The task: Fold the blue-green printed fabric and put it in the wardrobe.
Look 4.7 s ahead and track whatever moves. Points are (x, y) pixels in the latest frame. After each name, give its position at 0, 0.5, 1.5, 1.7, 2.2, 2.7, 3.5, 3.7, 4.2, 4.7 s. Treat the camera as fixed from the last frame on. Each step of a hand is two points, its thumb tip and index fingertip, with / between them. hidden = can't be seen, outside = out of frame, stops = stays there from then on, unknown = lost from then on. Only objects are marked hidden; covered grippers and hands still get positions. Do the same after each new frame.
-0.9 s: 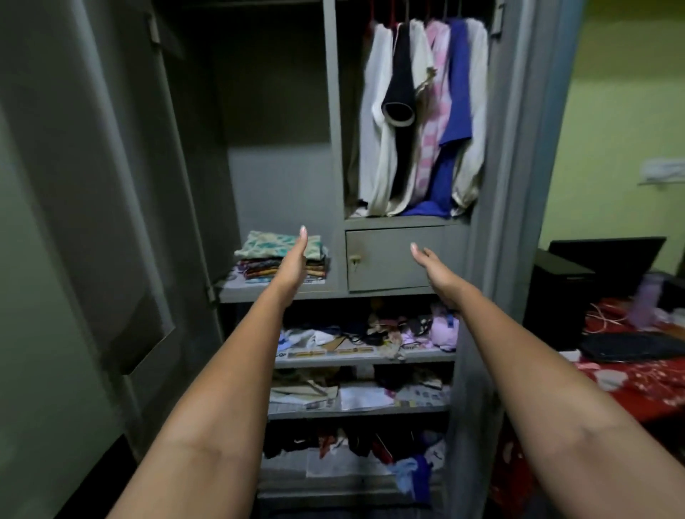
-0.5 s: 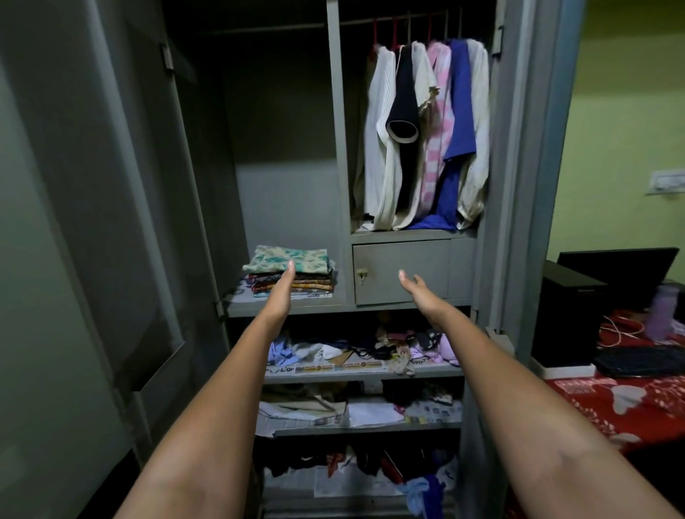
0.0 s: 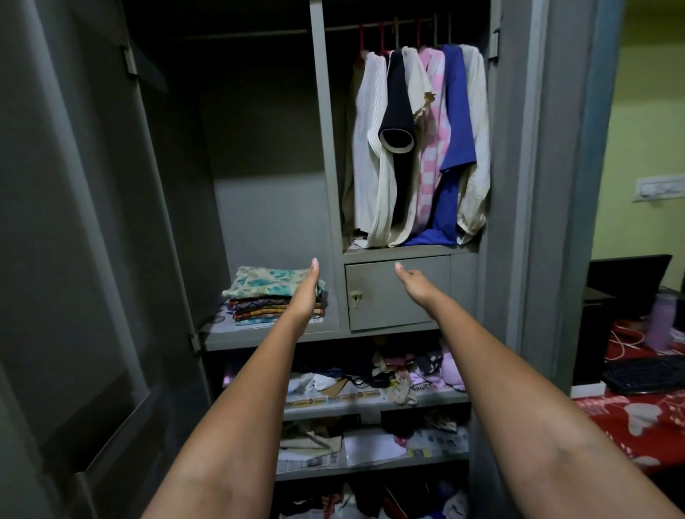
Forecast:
mirrored blue wardrobe door: (91, 268) (91, 268) (91, 268) (91, 268) (91, 268) (91, 268) (91, 268) (94, 292) (185, 269) (218, 255)
left hand: (321, 257)/(320, 268) (347, 219)/(319, 206) (374, 239)/(367, 210) (380, 237)/(375, 213) (367, 237)/(363, 213) (347, 232)/(333, 215) (97, 361)/outside (92, 357)/outside (257, 356)/(217, 307) (298, 327)/(291, 273)
right hand: (396, 261)/(401, 276) (368, 227)/(380, 233) (427, 237)/(436, 234) (418, 239)/(422, 237) (436, 228)/(447, 228) (395, 239)/(410, 239) (304, 304)/(327, 303) (311, 313)/(336, 307) (413, 325)/(449, 296) (518, 289)/(592, 279)

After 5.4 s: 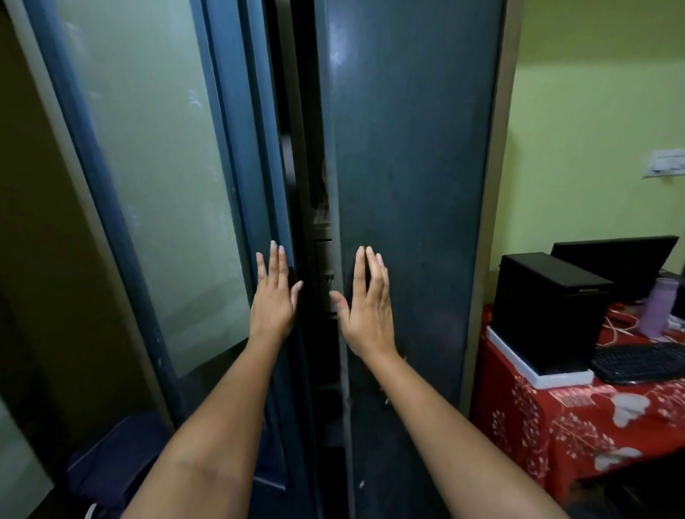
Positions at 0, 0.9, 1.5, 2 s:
plain blue metal wardrobe door: (409, 230) (388, 226) (393, 234) (391, 232)
left hand: (302, 281)/(276, 246) (333, 268)/(307, 239) (340, 267)/(307, 237) (340, 271)/(305, 243)
right hand: (335, 286)/(364, 251) (339, 338)/(348, 321) (339, 348)/(340, 324) (352, 325)/(349, 300)

